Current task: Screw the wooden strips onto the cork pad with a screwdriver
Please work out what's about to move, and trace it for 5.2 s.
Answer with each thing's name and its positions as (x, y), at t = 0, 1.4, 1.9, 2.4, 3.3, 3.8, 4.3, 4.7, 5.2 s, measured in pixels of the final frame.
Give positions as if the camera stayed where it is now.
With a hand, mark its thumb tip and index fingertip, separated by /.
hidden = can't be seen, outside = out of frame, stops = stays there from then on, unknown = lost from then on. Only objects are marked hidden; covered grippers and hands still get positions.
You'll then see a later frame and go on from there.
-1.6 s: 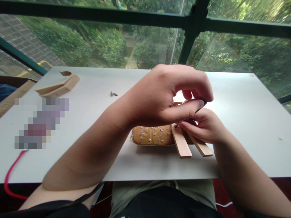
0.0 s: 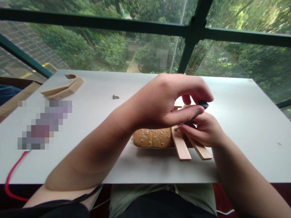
left hand: (195, 106)/(210, 103) (199, 111)/(203, 103) (197, 108)/(206, 102) (195, 105)/(206, 103) (204, 111)/(212, 107) (204, 107)/(213, 109) (208, 116)/(206, 109) (207, 113)/(207, 107) (199, 109)/(207, 107)

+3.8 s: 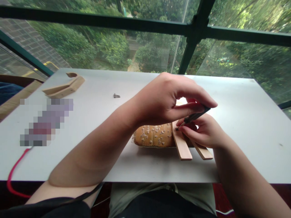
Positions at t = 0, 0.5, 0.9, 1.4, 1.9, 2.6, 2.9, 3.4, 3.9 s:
black screwdriver: (195, 116) (195, 109) (195, 109) (197, 113) (191, 106) (191, 106) (191, 113) (186, 118) (190, 105)
left hand: (205, 107)/(215, 108) (209, 116)/(208, 109) (208, 112)/(208, 107) (200, 109)/(208, 106) (205, 107)/(200, 100) (205, 109)/(198, 103) (195, 110)/(201, 106) (201, 107)/(201, 104) (196, 107)/(199, 104)

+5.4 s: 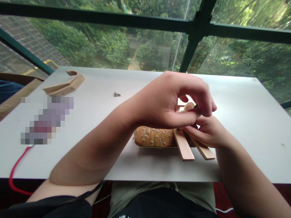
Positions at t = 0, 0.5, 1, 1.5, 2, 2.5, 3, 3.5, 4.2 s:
black screwdriver: (195, 110) (196, 111) (203, 113) (201, 110) (197, 109) (197, 111) (200, 114) (195, 111) (199, 113)
left hand: (196, 114)/(209, 120) (203, 116)/(213, 124) (210, 117)/(218, 114) (197, 112)/(217, 111) (207, 111)/(213, 111) (195, 112)/(216, 113) (201, 114)/(218, 110) (204, 119)/(199, 107) (198, 113)/(217, 107)
right hand: (185, 127)/(182, 129) (185, 127)/(178, 124) (183, 127)/(187, 132) (187, 128)/(184, 130) (185, 129)/(180, 129) (183, 128)/(183, 129) (184, 129)/(182, 131) (181, 129)/(187, 129) (185, 128)/(181, 131)

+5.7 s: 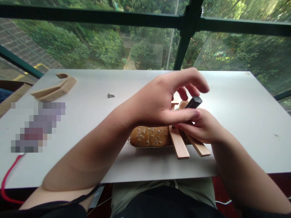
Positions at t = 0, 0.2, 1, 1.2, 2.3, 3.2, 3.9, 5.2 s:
black screwdriver: (191, 107) (194, 107) (182, 107) (182, 108) (183, 110) stops
left hand: (197, 113)/(208, 97) (192, 110)/(214, 106) (194, 109)/(189, 98) (194, 109)/(185, 100) (187, 105)/(190, 92) (194, 102)/(198, 98) (198, 102)/(191, 96) (189, 101)/(184, 99)
right hand: (178, 125)/(176, 127) (179, 127)/(177, 129) (178, 128)/(173, 129) (180, 128)/(173, 130) (177, 128)/(176, 131) (176, 130)/(180, 132) (180, 127)/(174, 130) (179, 126)/(174, 129)

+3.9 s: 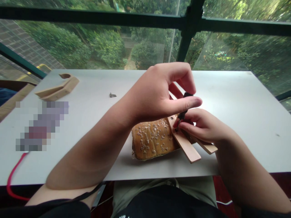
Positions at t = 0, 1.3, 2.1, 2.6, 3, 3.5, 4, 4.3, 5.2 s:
black screwdriver: (184, 110) (185, 110) (187, 112) (187, 113) (187, 111) (186, 113) (187, 111) (183, 119) (185, 119)
left hand: (199, 101)/(193, 95) (190, 100)/(185, 99) (196, 103)/(192, 96) (198, 103)/(192, 97) (190, 101)/(198, 100) (197, 101)/(199, 101) (187, 105)/(203, 104) (200, 112)/(196, 108) (197, 109)/(197, 107)

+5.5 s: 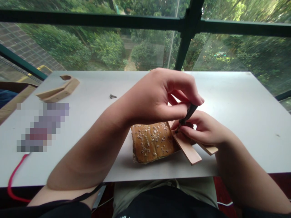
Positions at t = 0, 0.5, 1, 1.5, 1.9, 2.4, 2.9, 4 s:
black screwdriver: (188, 114) (186, 118) (189, 114) (185, 121) (186, 124) (190, 122) (184, 105) (192, 94)
cork pad with wooden strips: (163, 140) (163, 140) (163, 140) (162, 142) (162, 152) (165, 146) (175, 128) (178, 113)
left hand: (190, 108)/(201, 108) (199, 112)/(197, 108) (191, 107)/(201, 108) (196, 109)/(197, 108) (195, 113)/(199, 116) (172, 174)/(174, 135) (169, 140)/(182, 119) (177, 120)/(180, 112)
right hand: (184, 132)/(175, 132) (179, 130)/(177, 132) (184, 130)/(176, 126) (184, 126)/(177, 127) (194, 121)/(188, 103) (196, 125)/(188, 119) (182, 104)/(179, 104) (197, 95)/(186, 94)

